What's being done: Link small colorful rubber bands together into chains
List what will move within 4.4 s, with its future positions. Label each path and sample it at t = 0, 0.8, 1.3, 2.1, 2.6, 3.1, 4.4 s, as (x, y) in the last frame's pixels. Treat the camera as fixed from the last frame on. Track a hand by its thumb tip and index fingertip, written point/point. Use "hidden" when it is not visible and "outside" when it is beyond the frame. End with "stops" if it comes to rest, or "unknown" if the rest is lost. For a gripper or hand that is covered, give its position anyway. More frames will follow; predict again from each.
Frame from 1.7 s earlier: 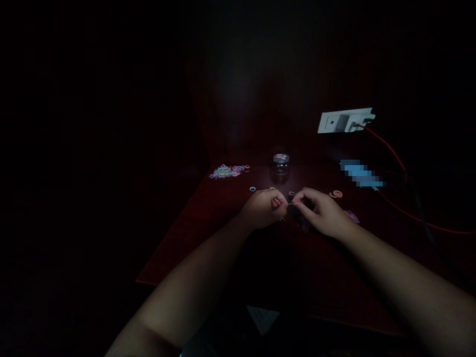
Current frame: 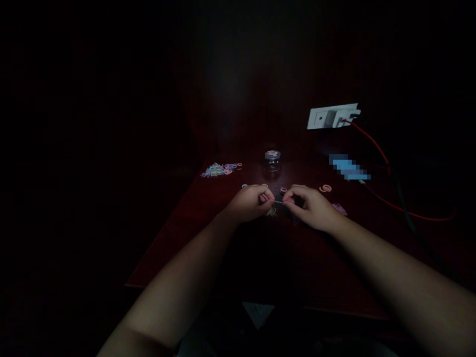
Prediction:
small purple rubber band: hidden hidden hidden hidden (285, 189) (295, 200) (304, 199)
left hand: (272, 202)/(273, 203) (270, 204)/(275, 206) (234, 181)/(235, 180) (243, 164)/(243, 166) (287, 185)/(282, 185) (293, 199)/(291, 197) (292, 205)/(289, 198)
right hand: (286, 203)/(285, 205) (288, 199)/(286, 202) (288, 199)/(285, 203) (296, 190)/(289, 192) (302, 191)/(295, 180) (299, 201)/(292, 193) (308, 198)/(307, 198)

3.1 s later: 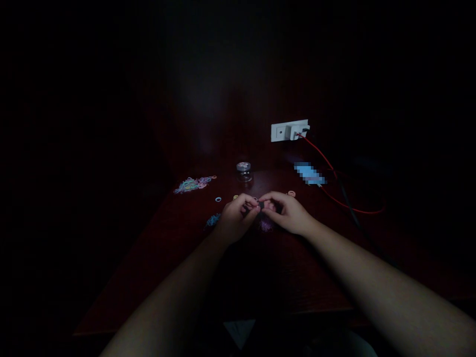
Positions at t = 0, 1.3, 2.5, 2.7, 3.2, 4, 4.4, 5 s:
small purple rubber band: (261, 209) (269, 208) (266, 217) (266, 219) hidden hidden hidden hidden
left hand: (259, 209)/(257, 207) (258, 215)/(256, 209) (257, 220)/(258, 222) (258, 222)/(260, 223) (259, 226)/(262, 221) (259, 223)/(265, 221) (205, 188)/(208, 186) (205, 193)/(205, 187)
right hand: (263, 210)/(258, 203) (272, 206)/(272, 206) (270, 215)/(268, 218) (271, 217)/(267, 220) (277, 201)/(270, 201) (276, 202)/(270, 203) stops

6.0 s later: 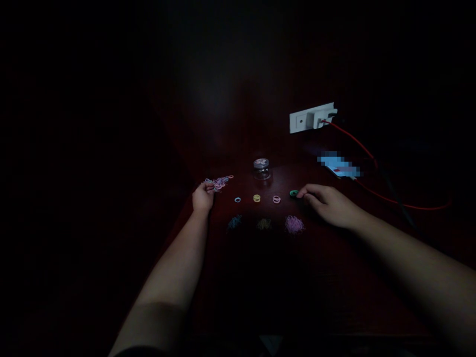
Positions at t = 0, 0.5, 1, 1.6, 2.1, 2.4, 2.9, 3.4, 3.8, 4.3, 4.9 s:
green rubber band: hidden hidden hidden (248, 183) (289, 204) (288, 206) (292, 205) (291, 210) stops
left hand: (213, 190)/(214, 186) (210, 196)/(211, 190) (215, 191)/(214, 188) (241, 189)/(238, 187) (282, 208)/(282, 203) (279, 209)/(284, 203) (285, 206)/(285, 203) (284, 208)/(286, 206) stops
right hand: (305, 196)/(299, 199) (305, 197)/(298, 199) (306, 194)/(299, 198) (305, 191)/(299, 190) (294, 207)/(289, 202) (295, 208)/(293, 209) (295, 209)/(296, 209) (297, 215)/(297, 215) (294, 216)/(293, 216) stops

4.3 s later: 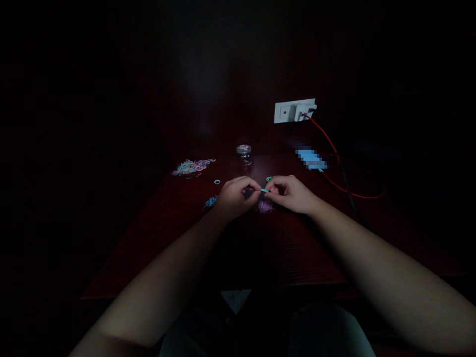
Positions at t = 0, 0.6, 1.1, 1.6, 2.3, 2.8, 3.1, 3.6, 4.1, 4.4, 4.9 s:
green rubber band: (263, 191) (263, 192) (262, 194) (263, 194) (263, 193) (263, 192) (263, 191) (263, 191) (279, 174) (270, 175) (270, 179)
right hand: (265, 196)/(265, 196) (264, 194)/(264, 196) (264, 195)/(264, 195) (264, 195)/(264, 195) (264, 194)/(265, 196) (264, 195)/(265, 196) (264, 193)/(265, 196) (268, 188)/(267, 191) (285, 174)/(284, 176) (275, 173)/(276, 174) (277, 173)/(277, 174)

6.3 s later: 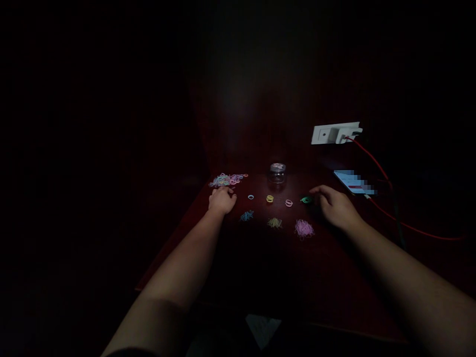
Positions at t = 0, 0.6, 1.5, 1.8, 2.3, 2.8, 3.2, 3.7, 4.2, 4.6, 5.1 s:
left hand: (235, 195)/(233, 193) (227, 192)/(229, 191) (293, 202)/(288, 194) (292, 210)/(288, 205) (294, 215)/(291, 202) (290, 211)/(292, 203) (290, 212)/(290, 209) stops
right hand: (320, 197)/(311, 193) (322, 196)/(313, 193) (301, 206)/(297, 198) (297, 212)/(293, 209) (298, 211)/(295, 212) (297, 213)/(294, 214) (298, 212)/(296, 213) (298, 212)/(296, 212) (299, 213)/(297, 209) (299, 213)/(295, 209) (298, 212)/(296, 213)

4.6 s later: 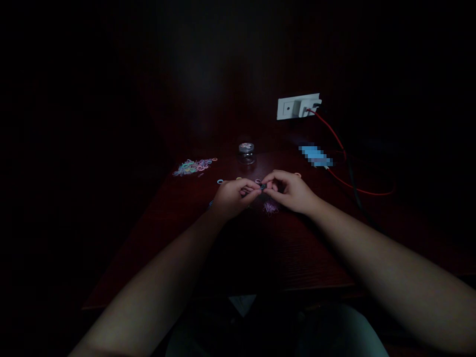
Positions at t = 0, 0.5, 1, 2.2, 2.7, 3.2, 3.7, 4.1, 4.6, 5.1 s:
small blue rubber band: (263, 189) (262, 190) (261, 190) (262, 190) (262, 191) (262, 193) (263, 191) (262, 191) (259, 191) (219, 198)
left hand: (260, 192)/(260, 190) (260, 192)/(260, 190) (258, 192)/(259, 191) (259, 193)/(259, 191) (259, 194)/(257, 193) (259, 195)/(255, 194) (259, 194)/(256, 193) (259, 194)/(258, 192) (256, 192)/(256, 190) (219, 194)/(217, 194)

